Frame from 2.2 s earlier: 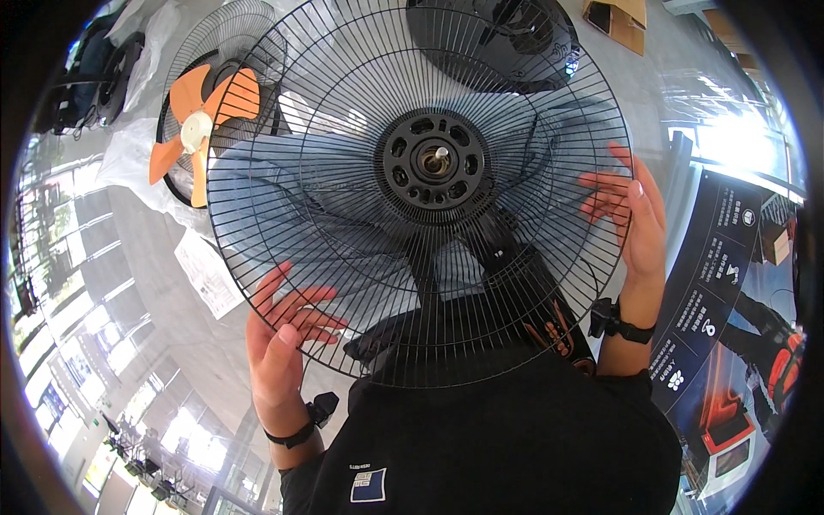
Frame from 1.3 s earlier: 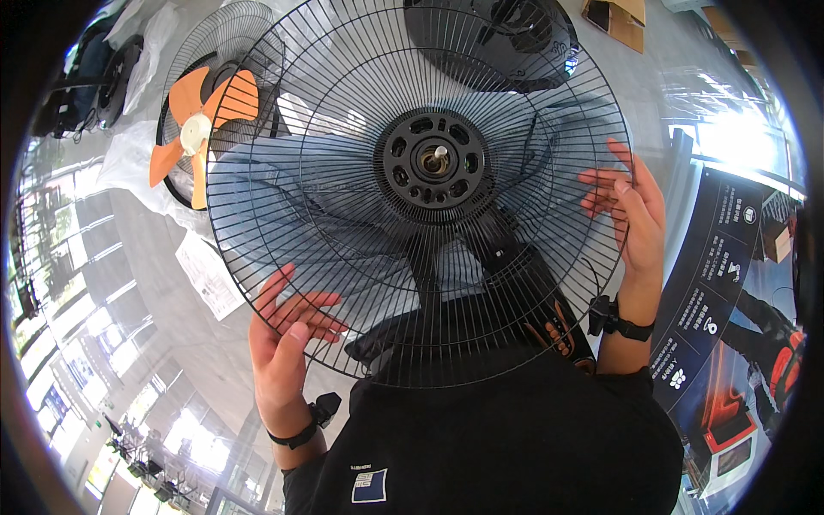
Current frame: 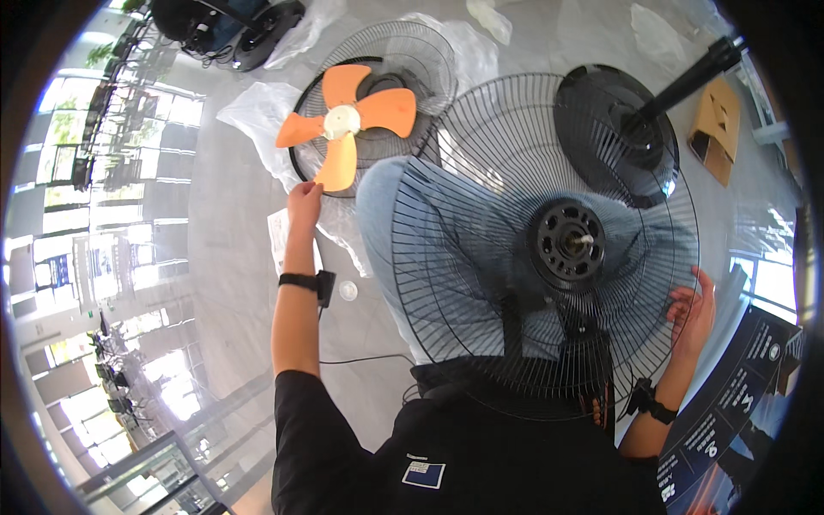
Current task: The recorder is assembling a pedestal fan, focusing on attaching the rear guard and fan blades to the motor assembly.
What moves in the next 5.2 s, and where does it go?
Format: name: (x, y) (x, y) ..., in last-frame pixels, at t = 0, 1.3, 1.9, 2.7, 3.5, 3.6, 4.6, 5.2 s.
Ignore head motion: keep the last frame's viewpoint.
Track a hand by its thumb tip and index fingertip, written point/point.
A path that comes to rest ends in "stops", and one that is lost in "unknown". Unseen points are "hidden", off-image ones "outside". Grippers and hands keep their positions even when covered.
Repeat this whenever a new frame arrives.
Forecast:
orange four-blade fan propeller: (341, 122) (422, 16) (595, 294) (699, 186) (747, 147) (744, 149) (595, 224) (573, 242)
left hand: (327, 180)/(323, 179) (237, 172)/(255, 145) (395, 266)/(413, 251) (424, 134)/(446, 83) (461, 119)/(478, 65) (453, 121)/(471, 66) (394, 261)/(396, 186) (410, 245)/(403, 191)
right hand: (714, 286)/(697, 269) (784, 278)/(768, 240) (718, 306)/(713, 277) (743, 227)/(723, 190) (747, 218)/(720, 186) (743, 215)/(718, 183) (704, 212)/(698, 183) (690, 232)/(690, 209)

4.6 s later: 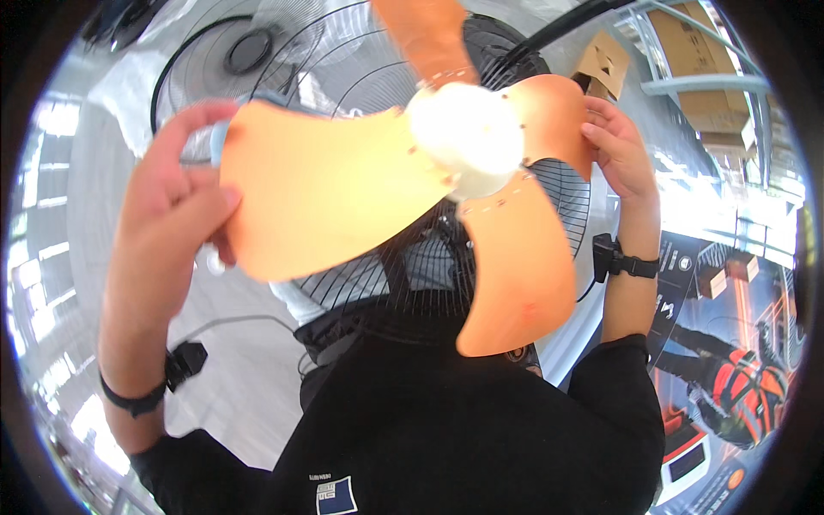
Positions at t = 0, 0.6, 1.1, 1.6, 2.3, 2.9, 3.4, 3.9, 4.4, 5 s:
black wire rear fan guard: (431, 174) (431, 174) (431, 174) (431, 174) (431, 174) (431, 174) (431, 174) (429, 153) stops
orange four-blade fan propeller: (466, 135) (447, 151) (452, 148) (457, 153) (454, 146) (460, 142) (456, 141) (455, 143) (462, 142) (469, 136)
left hand: (231, 186)/(233, 107) (254, 178)/(244, 123) (254, 183)/(249, 118) (253, 187)/(249, 118) (277, 174)/(265, 112) (287, 172)/(281, 124) (259, 106)/(262, 59) (260, 183)/(260, 119) (279, 199)/(274, 117) (286, 200)/(282, 118)
right hand: (587, 119)/(577, 96) (573, 138)/(570, 119) (582, 140)/(580, 120) (588, 155)/(588, 129) (581, 148)/(582, 120) (579, 155)/(587, 119) (507, 176)/(501, 114) (492, 177)/(480, 104) (470, 177)/(455, 98) (463, 175)/(459, 93)

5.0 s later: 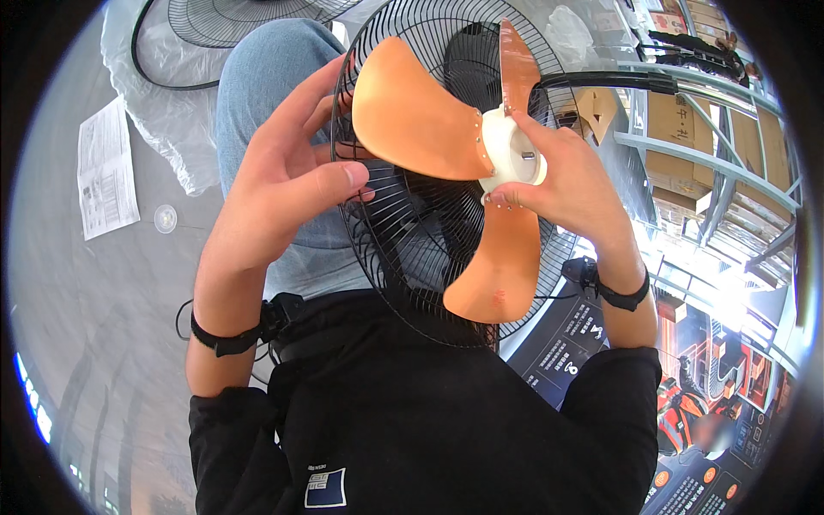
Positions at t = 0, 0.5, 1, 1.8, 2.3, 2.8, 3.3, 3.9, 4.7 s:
black wire rear fan guard: (463, 161) (461, 149) (458, 156) (456, 155) (440, 146) (485, 173) (524, 201) (678, 267) (702, 104)
orange four-blade fan propeller: (512, 154) (509, 148) (509, 152) (504, 154) (499, 153) (558, 191) (628, 244) (748, 353) (778, 252)
black fan motor assembly with control column: hidden hidden hidden (478, 268) (477, 254) (481, 214) (520, 267) (660, 334) (680, 265)
left hand: (361, 167)/(348, 63) (359, 162)/(345, 58) (350, 163)/(338, 64) (395, 228)/(407, 174) (411, 214)/(421, 165) (507, 195)/(517, 141) (548, 245)/(563, 172) (673, 299)/(761, 255) unknown
right hand: (500, 189)/(516, 112) (490, 168)/(526, 128) (516, 173)/(530, 112) (583, 208)/(589, 196) (549, 243)/(539, 229) (566, 255)/(551, 242) (611, 275)/(628, 233) (706, 343)/(731, 295) (743, 254)/(790, 222)

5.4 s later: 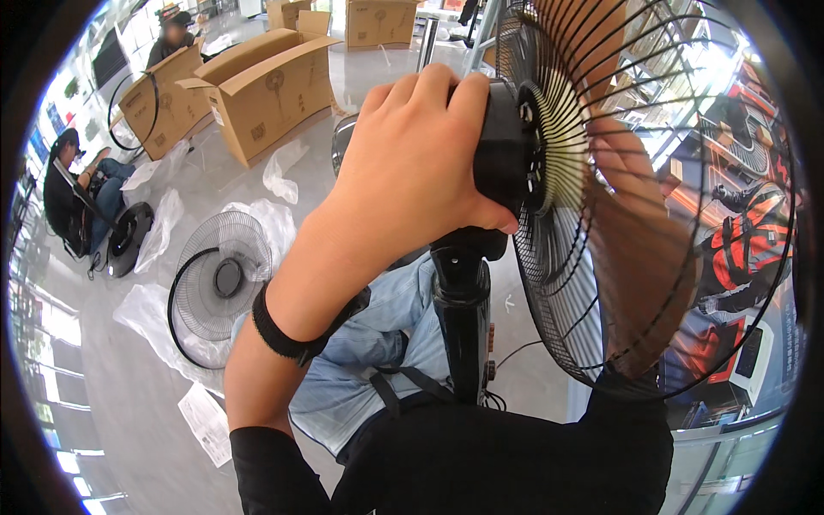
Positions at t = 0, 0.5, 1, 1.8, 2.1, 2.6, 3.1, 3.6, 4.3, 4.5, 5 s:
black wire rear fan guard: (538, 148) (531, 151) (484, 139) (288, 273) (329, 311) (363, 317) (369, 319) (356, 315) (370, 312) (375, 312) (378, 299)
orange four-blade fan propeller: (573, 148) (560, 150) (508, 138) (278, 268) (301, 302) (340, 292) (337, 297) (319, 294) (318, 304) (316, 305) (548, 239)
black fan motor assembly with control column: (461, 270) (460, 272) (433, 260) (365, 334) (426, 367) (456, 369) (472, 381) (475, 376) (479, 375) (465, 379) (434, 363)
left hand: (483, 206)/(477, 82) (489, 205)/(481, 89) (451, 196)/(427, 86) (244, 309)/(273, 265) (282, 319)/(310, 287) (325, 311)/(355, 291) (333, 308)/(358, 290) (399, 345)/(371, 311) (342, 307)/(369, 294) (385, 349)/(358, 301) (345, 305)/(363, 293)
right hand: (585, 142)/(566, 127) (584, 160)/(567, 137) (533, 147)/(518, 109) (314, 285)/(281, 225) (365, 322)/(314, 293) (361, 332)/(341, 281) (362, 326)/(348, 284) (372, 333)/(356, 291) (367, 324)/(352, 284) (391, 306)/(372, 256) (547, 263)/(552, 244)

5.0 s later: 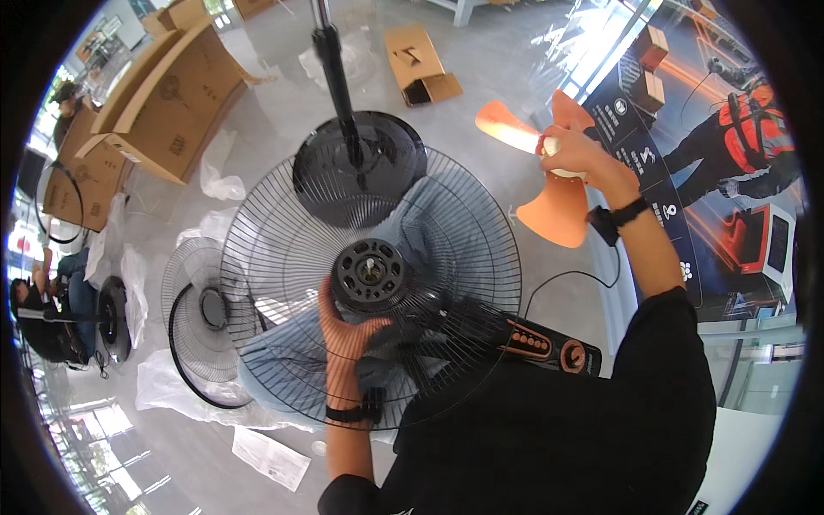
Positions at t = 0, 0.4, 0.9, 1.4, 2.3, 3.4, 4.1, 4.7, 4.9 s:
black wire rear fan guard: (371, 272) (350, 327) (380, 300) (385, 295) (169, 347) (218, 396) (219, 409) stops
orange four-blade fan propeller: (559, 152) (523, 190) (513, 203) stops
black fan motor assembly with control column: (457, 319) (444, 337) (440, 314) (436, 323) stops
left hand: (337, 298)/(351, 269) (369, 348)/(324, 309) (399, 345)/(329, 294) (384, 328)/(325, 288) (223, 492)/(192, 437) (247, 406)/(241, 398) (242, 418)/(233, 417) (249, 417)/(244, 406) (250, 417)/(249, 407)
right hand: (548, 166)/(545, 142) (523, 211)/(522, 186) (536, 198)/(535, 183) (469, 182)/(470, 174) (238, 260)/(239, 216) (382, 291)/(330, 283) (379, 302)/(333, 274) (380, 306)/(339, 270) (377, 308)/(336, 270)

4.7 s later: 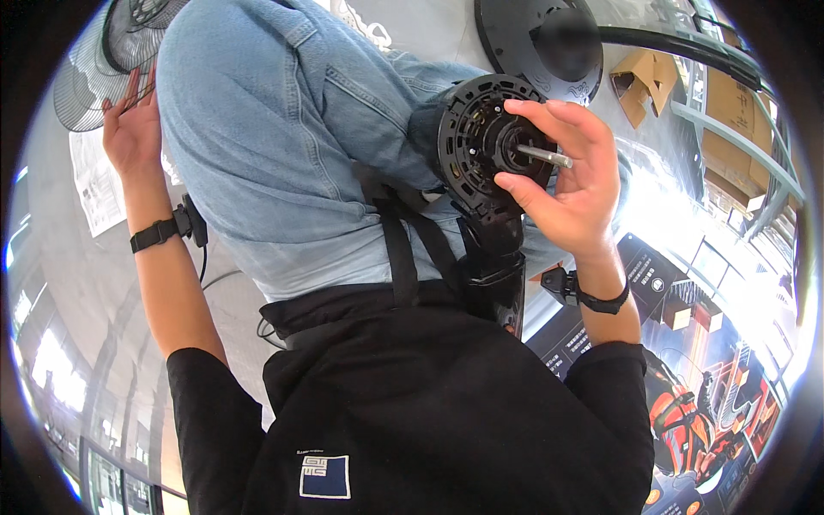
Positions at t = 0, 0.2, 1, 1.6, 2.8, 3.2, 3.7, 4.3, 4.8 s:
black wire rear fan guard: (109, 58) (112, 57) outside outside (133, 18) (102, 29) outside (511, 113) (486, 141)
black plastic locking nut: (516, 145) (515, 146) (508, 148) (490, 154) (411, 110) stops
left hand: (121, 99)/(131, 77) (122, 99)/(134, 84) (287, 90)/(298, 57) (423, 145)/(462, 86) (142, 93)/(154, 87) (108, 123)/(103, 116) (82, 230)/(80, 130) (160, 283)/(157, 145) (206, 254)/(214, 150)
right hand: (502, 174)/(550, 98) (498, 171)/(554, 97) (557, 173)/(587, 105) (513, 178)/(541, 117) (515, 189)/(560, 115) (553, 177)/(584, 133) (710, 223)/(671, 129) (655, 253)/(663, 194) (613, 245)/(617, 197)

